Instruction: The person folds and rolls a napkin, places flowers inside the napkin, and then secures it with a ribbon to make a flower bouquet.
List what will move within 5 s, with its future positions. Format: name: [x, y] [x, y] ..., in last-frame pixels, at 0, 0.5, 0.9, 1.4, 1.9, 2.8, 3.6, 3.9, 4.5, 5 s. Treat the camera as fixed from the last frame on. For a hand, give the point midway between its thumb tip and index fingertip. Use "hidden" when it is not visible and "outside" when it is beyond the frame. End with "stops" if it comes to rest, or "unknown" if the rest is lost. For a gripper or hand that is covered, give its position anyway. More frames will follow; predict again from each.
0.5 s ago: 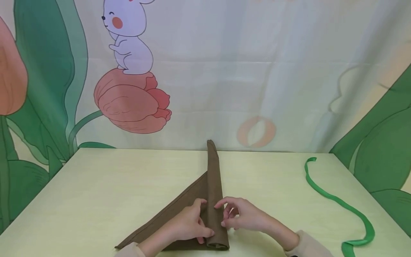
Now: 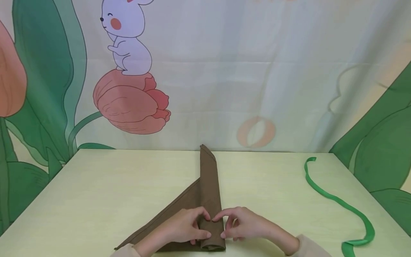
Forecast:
brown cloth napkin: [207, 201] [210, 205] [212, 209] [211, 209] [211, 208] [221, 198] [215, 198] [211, 199] [202, 201] [199, 199]
left hand: [210, 221] [212, 232] [210, 239] [208, 240] [210, 237] [226, 220] [219, 211] [211, 213] [197, 205] [196, 215]
right hand: [217, 221] [219, 225] [214, 193] [213, 170] [217, 175] [230, 212] [218, 207] [212, 211] [206, 215] [201, 218]

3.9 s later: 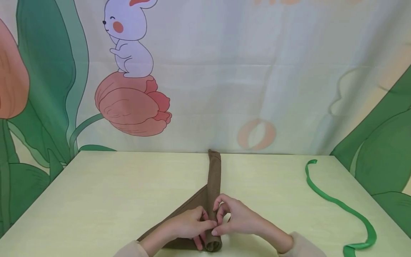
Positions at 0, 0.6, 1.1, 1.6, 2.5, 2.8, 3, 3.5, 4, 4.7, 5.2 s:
brown cloth napkin: [212, 201] [203, 203] [200, 201] [213, 208] [219, 209] [220, 209] [219, 208] [223, 202] [222, 200] [212, 197] [204, 196]
left hand: [212, 215] [198, 207] [197, 217] [210, 228] [214, 236] [215, 235] [216, 233] [222, 218] [221, 218] [211, 208] [200, 212]
right hand: [213, 213] [206, 218] [201, 220] [216, 230] [217, 176] [221, 165] [223, 172] [228, 215] [225, 214] [212, 209] [207, 214]

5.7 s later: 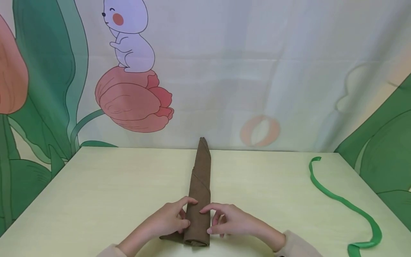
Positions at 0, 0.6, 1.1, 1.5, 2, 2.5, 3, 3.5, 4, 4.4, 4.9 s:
brown cloth napkin: [200, 193] [201, 195] [224, 198] [226, 198] [225, 199] [224, 200] [223, 199] [225, 201] stops
left hand: [196, 206] [201, 213] [225, 219] [225, 224] [224, 224] [222, 226] [224, 226] [225, 227] [223, 238] stops
right hand: [204, 214] [204, 216] [230, 221] [230, 209] [219, 183] [218, 162] [222, 186] [232, 232] [228, 233] stops

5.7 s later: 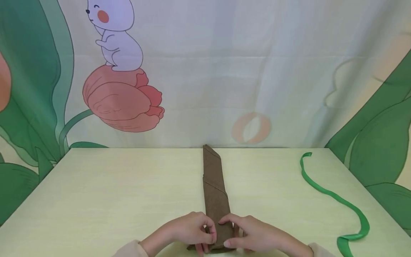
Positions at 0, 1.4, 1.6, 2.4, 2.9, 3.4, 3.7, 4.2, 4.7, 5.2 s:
brown cloth napkin: [216, 198] [216, 198] [216, 198] [202, 199] [192, 202] [192, 202] [201, 201] [217, 204] stops
left hand: [213, 233] [218, 226] [217, 225] [200, 213] [188, 213] [191, 223] [201, 225] [217, 232] [214, 231] [213, 232]
right hand: [220, 226] [223, 222] [223, 221] [205, 216] [199, 226] [198, 227] [208, 229] [225, 227] [211, 189] [210, 169]

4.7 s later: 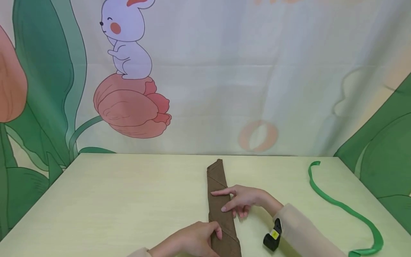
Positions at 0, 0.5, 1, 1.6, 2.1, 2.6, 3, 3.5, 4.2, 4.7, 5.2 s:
green ribbon: [347, 208] [347, 208] [347, 208] [347, 208] [347, 208] [350, 207] [350, 206] [340, 196] [289, 184] [256, 191] [246, 192]
left hand: [220, 240] [219, 241] [218, 241] [222, 239] [221, 238] [220, 239] [220, 239] [220, 239] [220, 239] [221, 221] [221, 205]
right hand: [216, 196] [215, 176] [219, 163] [257, 185] [322, 183] [338, 200] [337, 201] [325, 189] [275, 179] [245, 187] [240, 188]

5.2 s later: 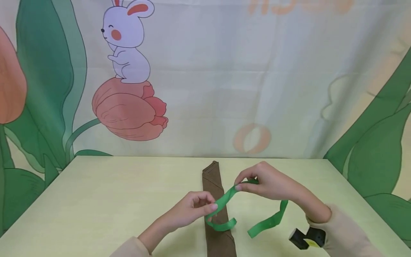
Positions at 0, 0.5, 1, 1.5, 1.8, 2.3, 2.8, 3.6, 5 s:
green ribbon: [239, 187] [226, 191] [223, 186] [219, 184] [217, 173] [213, 156] [213, 157] [210, 163] [209, 165]
left hand: [216, 203] [192, 197] [176, 186] [168, 183] [168, 173] [171, 155] [175, 159] [170, 163] [168, 163]
right hand: [234, 186] [244, 184] [258, 179] [264, 175] [260, 165] [250, 153] [248, 158] [251, 162] [251, 165]

